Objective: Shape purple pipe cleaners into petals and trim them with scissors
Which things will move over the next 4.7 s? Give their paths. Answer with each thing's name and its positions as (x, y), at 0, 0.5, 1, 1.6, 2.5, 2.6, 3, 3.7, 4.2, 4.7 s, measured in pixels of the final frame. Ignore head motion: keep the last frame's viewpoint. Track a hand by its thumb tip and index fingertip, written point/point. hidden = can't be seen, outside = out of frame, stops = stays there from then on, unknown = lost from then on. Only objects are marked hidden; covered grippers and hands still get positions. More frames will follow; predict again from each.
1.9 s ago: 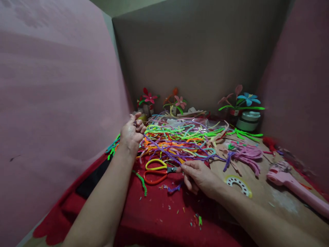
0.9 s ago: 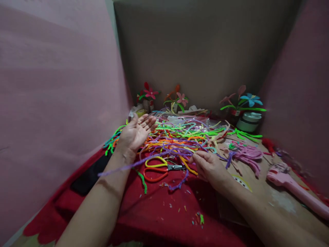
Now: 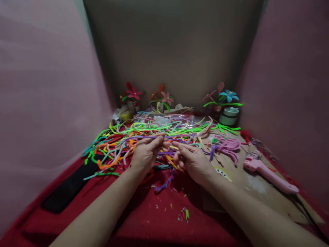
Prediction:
purple pipe cleaner: (169, 141) (176, 152) (175, 148) (172, 149) (171, 151) (170, 151) (171, 151) (170, 149) (171, 147) (173, 151)
left hand: (164, 138)/(166, 135) (180, 151)/(178, 155) (181, 157)/(179, 152) (179, 155)/(181, 152) (175, 147)/(170, 155) (173, 146)/(170, 152) (175, 148)/(171, 154) (177, 151)/(172, 160) (176, 149)/(172, 151) (176, 149)/(169, 154)
right hand: (180, 146)/(173, 146) (181, 147)/(181, 154) (175, 154)/(173, 161) (179, 156)/(171, 164) (173, 162)/(180, 171) (173, 162)/(179, 171) (174, 158)/(175, 169) (174, 159)/(175, 162) stops

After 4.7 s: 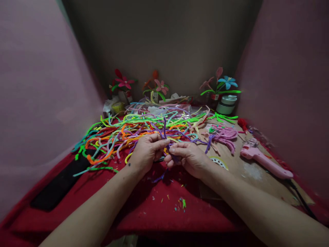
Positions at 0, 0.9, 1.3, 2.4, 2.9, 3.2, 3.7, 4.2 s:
purple pipe cleaner: (168, 143) (171, 140) (169, 140) (166, 148) (173, 146) (174, 144) (169, 143) (169, 151)
left hand: (171, 140)/(163, 146) (170, 144)/(170, 145) (168, 144)/(170, 146) (166, 148)/(167, 141) (171, 145)/(170, 152) (174, 149)/(171, 151) (171, 147)/(166, 153) (167, 146)/(164, 153)
right hand: (169, 151)/(170, 152) (173, 146)/(172, 149) (172, 147)/(172, 150) (173, 149)/(172, 153) (174, 154)/(173, 159) (175, 150)/(174, 157) (175, 150)/(169, 150) (172, 150)/(168, 153)

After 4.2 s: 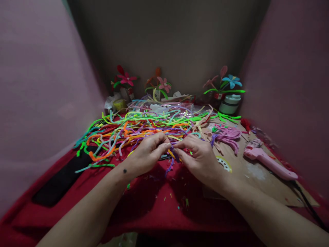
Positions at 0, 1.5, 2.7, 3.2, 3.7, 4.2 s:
purple pipe cleaner: (173, 150) (174, 149) (172, 152) (184, 141) (182, 138) (180, 141)
left hand: (171, 144)/(168, 151) (173, 144)/(171, 146) (177, 142)/(168, 151) (177, 152)/(184, 149) (175, 149)/(186, 149) (174, 145)/(177, 142)
right hand: (176, 148)/(173, 152) (171, 152)/(172, 159) (170, 158)/(171, 169) (179, 143)/(178, 143) stops

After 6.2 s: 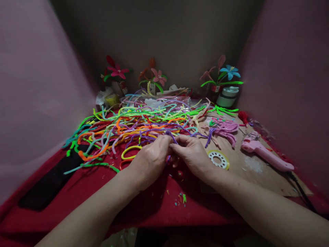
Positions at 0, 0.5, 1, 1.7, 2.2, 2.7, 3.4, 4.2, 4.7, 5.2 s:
purple pipe cleaner: (170, 139) (172, 135) (170, 137) (173, 141) (173, 146) (171, 147) (175, 145) (172, 135) (168, 134) (174, 133)
left hand: (167, 149)/(171, 149) (173, 145)/(170, 141) (168, 140)/(164, 149) (173, 150)/(170, 150) (171, 154)/(173, 145) (170, 158)/(172, 155) (177, 150)/(175, 153) (169, 139)/(168, 143) (165, 136)/(163, 139) (172, 142)/(172, 144)
right hand: (170, 146)/(170, 148) (171, 141)/(170, 142) (170, 147)/(169, 148) (171, 141)/(170, 144) (170, 143)/(172, 143) (171, 140)/(173, 143) (173, 136)/(175, 142) (172, 139)/(169, 144) (170, 143)/(167, 148) (173, 138)/(177, 142)

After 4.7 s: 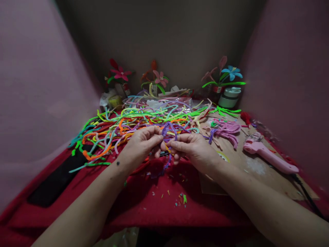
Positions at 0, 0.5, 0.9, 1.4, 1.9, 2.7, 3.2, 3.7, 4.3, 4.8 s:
purple pipe cleaner: (169, 134) (175, 134) (174, 135) (173, 132) (173, 133) (173, 136) (172, 142) (174, 142) (173, 139) (170, 142)
left hand: (166, 137)/(164, 139) (173, 142)/(172, 144) (172, 145)/(174, 146) (171, 142)/(174, 142) (173, 143)/(175, 139) (174, 145)/(175, 149) (169, 142)/(168, 148) (168, 139)/(169, 135) (174, 143)/(169, 150) (171, 137)/(170, 133)
right hand: (170, 144)/(168, 148) (174, 138)/(178, 143) (174, 141)/(177, 146) (174, 137)/(174, 147) (173, 138)/(174, 144) (173, 138)/(177, 147) (172, 139)/(174, 143) (173, 139)/(175, 143) (178, 133)/(176, 141) (171, 144)/(173, 154)

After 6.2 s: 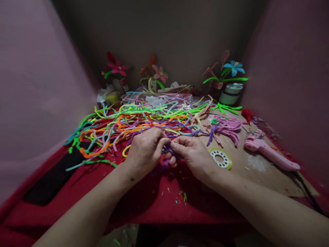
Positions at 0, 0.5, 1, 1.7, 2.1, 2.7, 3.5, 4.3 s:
left hand: (167, 139)/(165, 144) (171, 141)/(166, 147) (172, 144)/(165, 152) (168, 141)/(163, 147) (171, 140)/(168, 144) (170, 142)/(166, 147) (173, 142)/(163, 152) (170, 141)/(164, 148)
right hand: (169, 143)/(169, 149) (170, 144)/(169, 148) (173, 149)/(170, 153) (169, 151)/(165, 154) (164, 152)/(166, 159) (164, 153)/(166, 160) (166, 152)/(170, 157) (165, 151)/(169, 157)

